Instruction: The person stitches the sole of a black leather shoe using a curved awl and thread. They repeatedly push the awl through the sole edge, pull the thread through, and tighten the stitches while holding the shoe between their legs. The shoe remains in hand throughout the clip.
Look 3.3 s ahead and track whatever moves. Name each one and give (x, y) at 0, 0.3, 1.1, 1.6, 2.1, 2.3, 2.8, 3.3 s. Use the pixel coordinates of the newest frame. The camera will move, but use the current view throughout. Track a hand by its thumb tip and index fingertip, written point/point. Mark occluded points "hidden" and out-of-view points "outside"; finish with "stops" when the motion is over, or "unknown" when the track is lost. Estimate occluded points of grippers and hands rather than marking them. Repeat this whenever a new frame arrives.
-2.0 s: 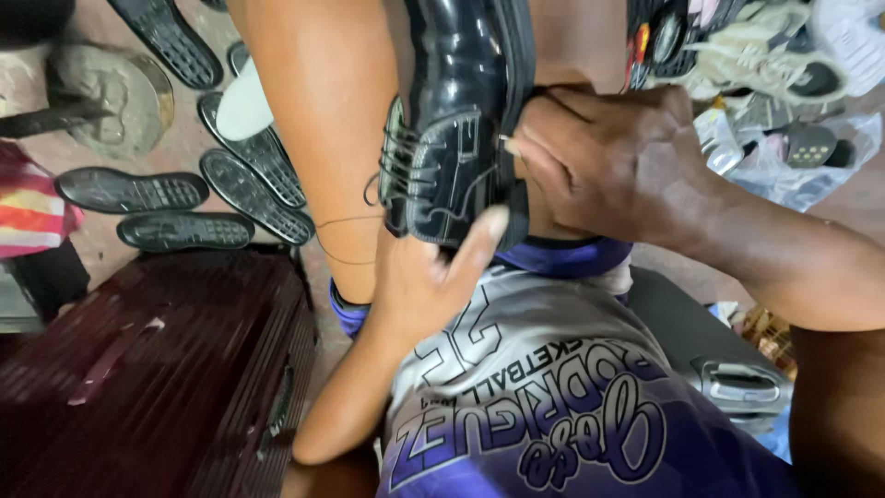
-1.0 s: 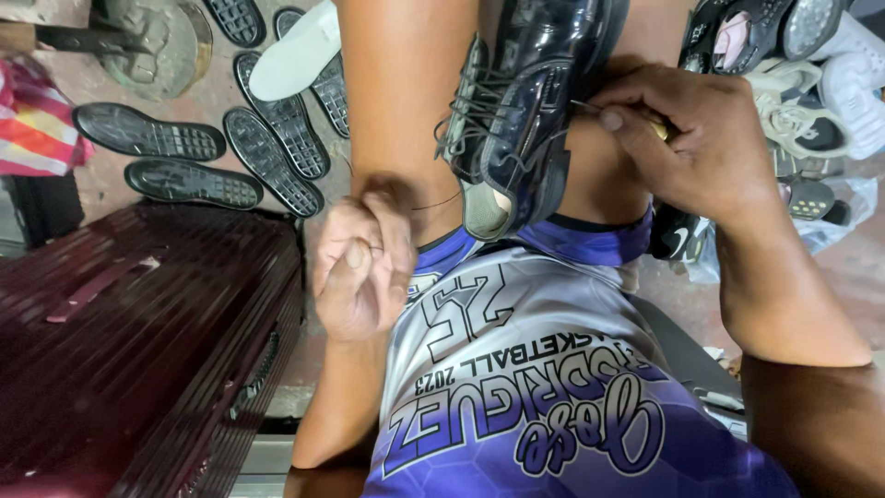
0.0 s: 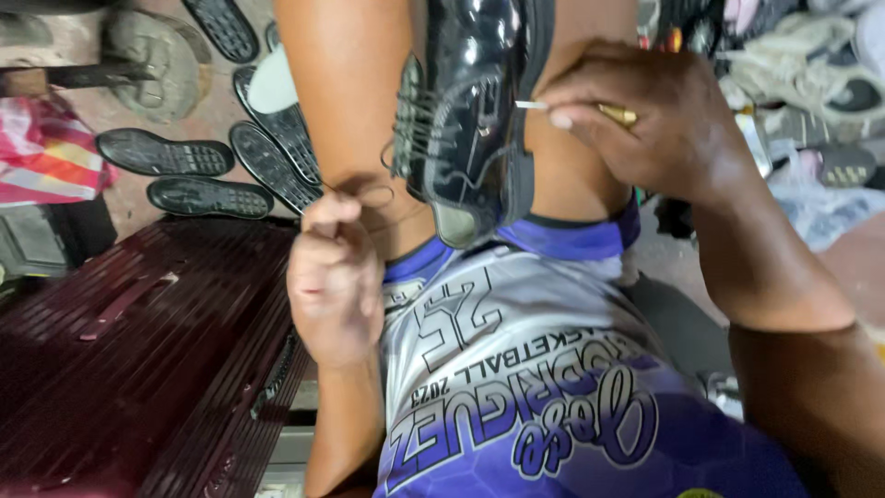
black leather shoe: (477, 104) (473, 124) (469, 104) (469, 122) (480, 115) (481, 117) (475, 115) (490, 117)
brass-handled stitching awl: (608, 112) (586, 138) (554, 127) (532, 139) (548, 134) (548, 131) (636, 125) (623, 148)
black thread: (379, 205) (359, 207) (367, 205) (368, 209) (369, 209) (370, 211) (367, 208) (563, 134)
left hand: (335, 274)/(346, 263) (420, 223)/(436, 230) (464, 160)/(456, 153) (477, 170)/(476, 152) (472, 165)/(474, 144) (476, 165)/(483, 145) (465, 179)/(471, 184) (510, 220)/(501, 203)
right hand: (553, 111)/(558, 104) (538, 132)/(546, 125) (547, 142)/(549, 124) (537, 157)/(548, 145) (526, 152)/(589, 144) (526, 155)/(590, 142) (592, 124)/(643, 122) (592, 156)/(629, 148)

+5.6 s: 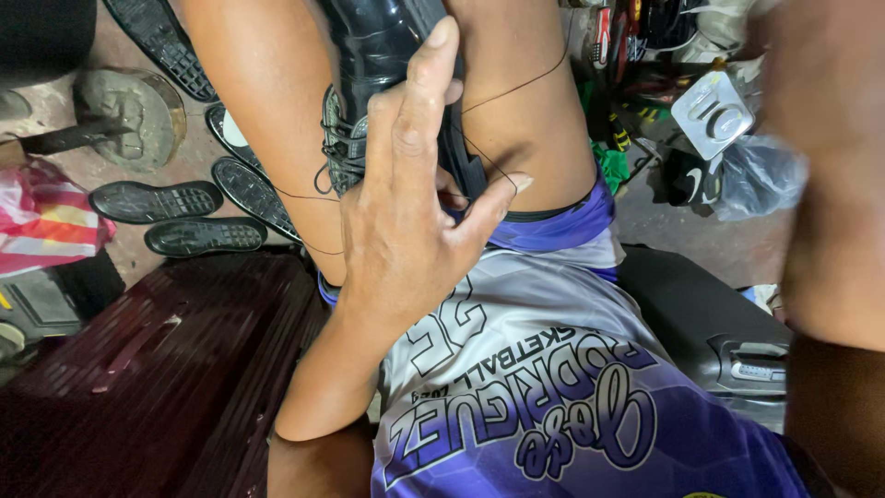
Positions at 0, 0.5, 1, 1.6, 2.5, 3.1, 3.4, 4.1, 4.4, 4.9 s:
black leather shoe: (387, 90) (407, 113) (398, 133) (401, 127) (410, 103) (401, 106) (404, 101) (353, 18) (368, 47) (388, 124)
brass-handled stitching awl: hidden (593, 96) (514, 132) (508, 132) (555, 137) (553, 120) (541, 103) (401, 84) (458, 80) outside
black thread: (512, 91) (517, 95) (363, 217) (374, 225) (498, 100) (487, 101) (498, 75) (301, 207) (304, 208) (513, 94)
left hand: (514, 180)/(430, 41) (365, 229)/(302, 169) (326, 239)/(305, 244) (312, 255)/(290, 307) (412, 195)/(413, 190) (408, 187)/(410, 188) (415, 185)/(417, 189) (397, 176)/(389, 160) (402, 197)/(379, 157) (409, 189)/(416, 151)
right hand: (743, 28)/outside (604, 97)/(585, 31) (454, 164)/(492, 68) (441, 164)/(483, 66) (507, 190)/(522, 38) (502, 124)/(521, 119) (511, 82)/(515, 104) (354, 63)/(400, 79) (406, 65)/(439, 83) outside/(623, 23)

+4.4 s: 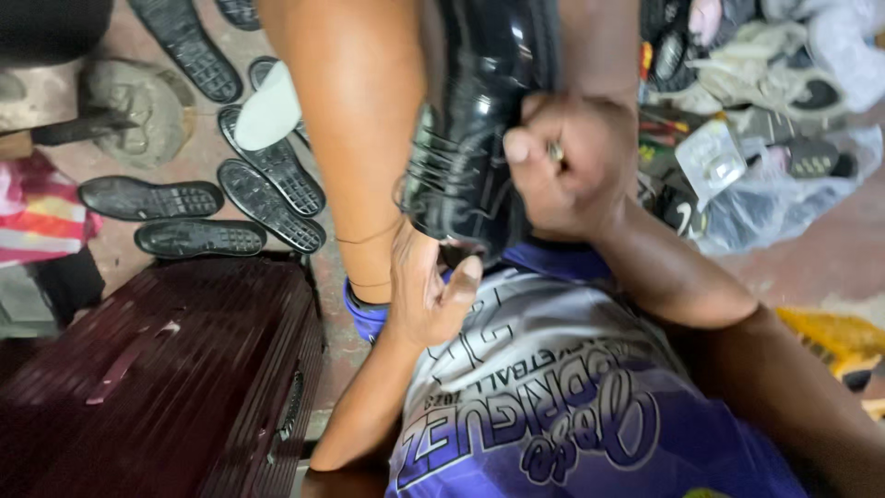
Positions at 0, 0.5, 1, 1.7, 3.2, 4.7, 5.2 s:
black leather shoe: (481, 118) (493, 192) (510, 196) (498, 167) (484, 153) (494, 179) (474, 162)
brass-handled stitching awl: (555, 152) (740, 97) (581, 194) (556, 167) (531, 165) (602, 191) (561, 181)
black thread: (366, 241) (585, 161) (382, 246) (382, 246) (382, 246) (374, 280) (378, 280)
left hand: (483, 246)/(465, 208) (493, 241)/(497, 205) (522, 233)/(522, 199) (534, 222)/(526, 188) (508, 227)/(498, 188) (452, 268)/(471, 271) (466, 226)/(464, 210)
right hand: (509, 135)/(534, 151) (749, 93)/(692, 117) (593, 198)/(568, 174) (576, 196)/(569, 153) (539, 172)/(558, 173) (557, 187)/(557, 177) (547, 189)/(550, 178)

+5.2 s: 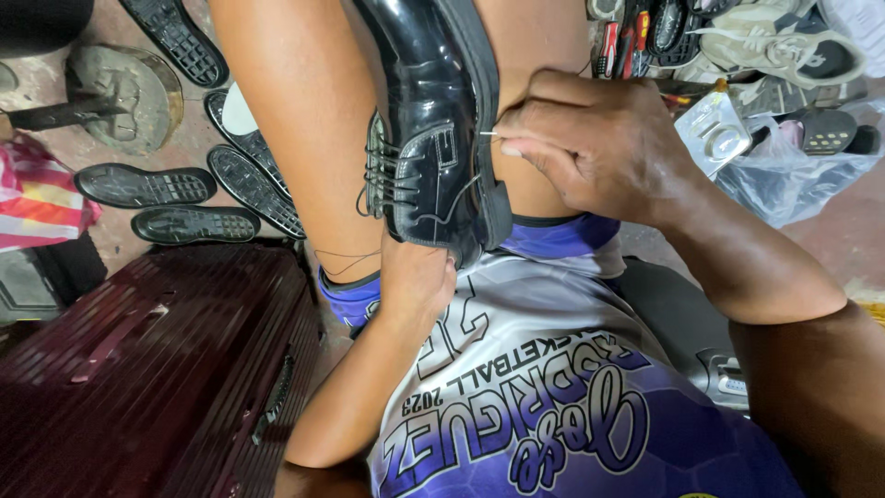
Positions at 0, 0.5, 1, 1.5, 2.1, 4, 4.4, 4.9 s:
black leather shoe: (436, 125) (434, 123) (433, 142) (440, 135) (442, 130) (427, 81) (446, 130) (433, 149)
brass-handled stitching awl: (519, 137) (500, 136) (493, 144) (504, 139) (638, 110) hidden (611, 143) (546, 151)
black thread: (348, 257) (346, 256) (345, 259) (346, 259) (546, 117) (556, 110) (541, 137) (380, 248)
left hand: (439, 199)/(436, 183) (426, 176)/(427, 148) (424, 180)/(431, 158) (452, 189)/(445, 162) (386, 257)/(394, 241) (536, 201)/(480, 49) (405, 224)/(370, 157) (352, 247)/(338, 293)
right hand: (504, 147)/(506, 134) (503, 154)/(501, 139) (508, 155)/(506, 144) (500, 154)/(545, 141) (596, 114)/(677, 123) unknown

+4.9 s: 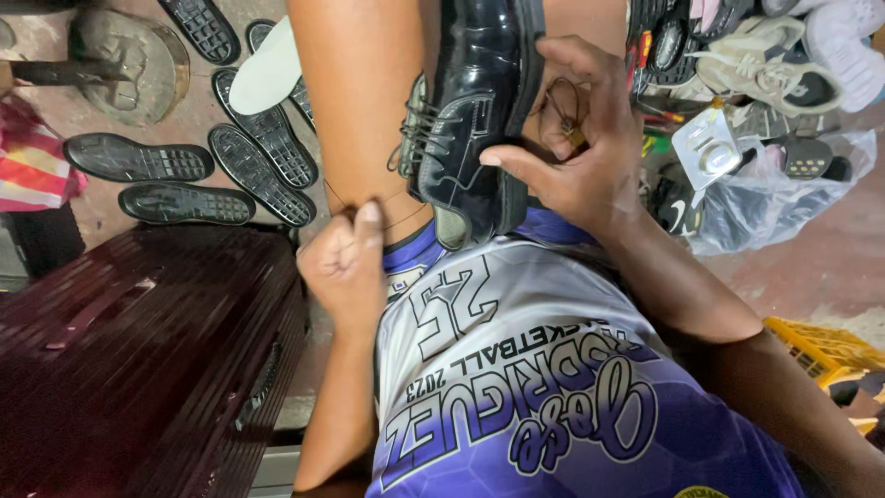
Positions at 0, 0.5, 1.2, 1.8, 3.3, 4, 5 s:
black leather shoe: (477, 111) (476, 115) (463, 110) (469, 110) (455, 33) (488, 83) (473, 74)
brass-handled stitching awl: (574, 131) (567, 113) (584, 139) (620, 121) hidden (557, 110) (533, 92)
black thread: (401, 219) (382, 217) (541, 107) (553, 108) (358, 181) (364, 201) (364, 201)
left hand: (365, 223)/(348, 268) (306, 262)/(296, 268) (444, 177)/(446, 162) (456, 205)/(466, 179) (507, 184)/(486, 113) (500, 157)/(498, 127) (489, 151)/(482, 117)
right hand: (498, 158)/(559, 53) (496, 145)/(562, 55) (511, 176)/(571, 55) (566, 113)/(579, 124) (564, 39)/(549, 47) (573, 125)/(554, 92) (562, 108)/(536, 78)

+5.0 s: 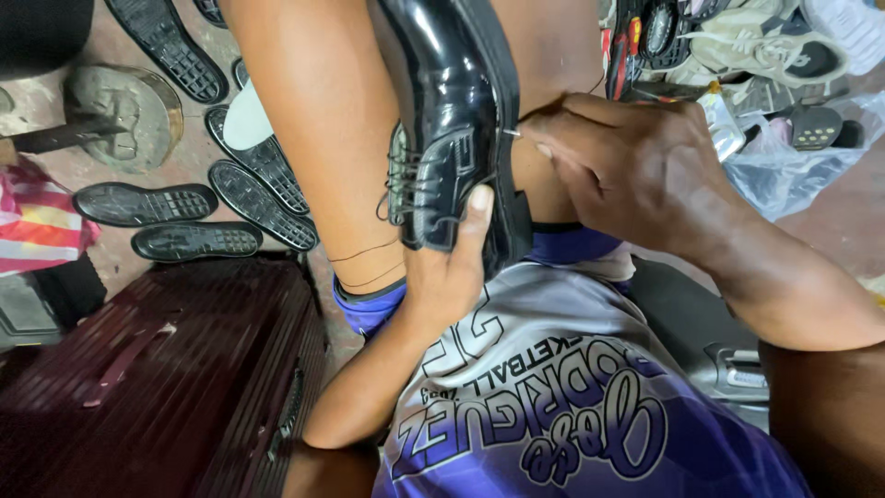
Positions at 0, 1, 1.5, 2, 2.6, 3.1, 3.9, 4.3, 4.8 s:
black leather shoe: (456, 131) (436, 128) (443, 136) (466, 158) (471, 159) (453, 143) (460, 144) stops
brass-handled stitching awl: (520, 134) (491, 128) (536, 144) (579, 160) (581, 156) (563, 161) (528, 153) (522, 156) (564, 151)
black thread: (364, 252) (364, 252) (364, 252) (364, 252) (384, 280) (361, 253) (364, 253) (364, 256) (360, 259)
left hand: (483, 192)/(473, 156) (462, 191)/(448, 155) (465, 195)/(460, 169) (261, 274)/(248, 269) (359, 326)/(366, 320) (452, 207)/(452, 201) (455, 191)/(459, 173) (476, 191)/(472, 173) (463, 194)/(471, 179)
right hand: (552, 147)/(522, 121) (515, 137)/(517, 129) (492, 144)/(517, 132) (535, 145)/(547, 146) (545, 149)/(552, 143) (525, 156)/(534, 147) (533, 159)/(528, 148) (509, 157)/(543, 149) (536, 160)/(594, 145)

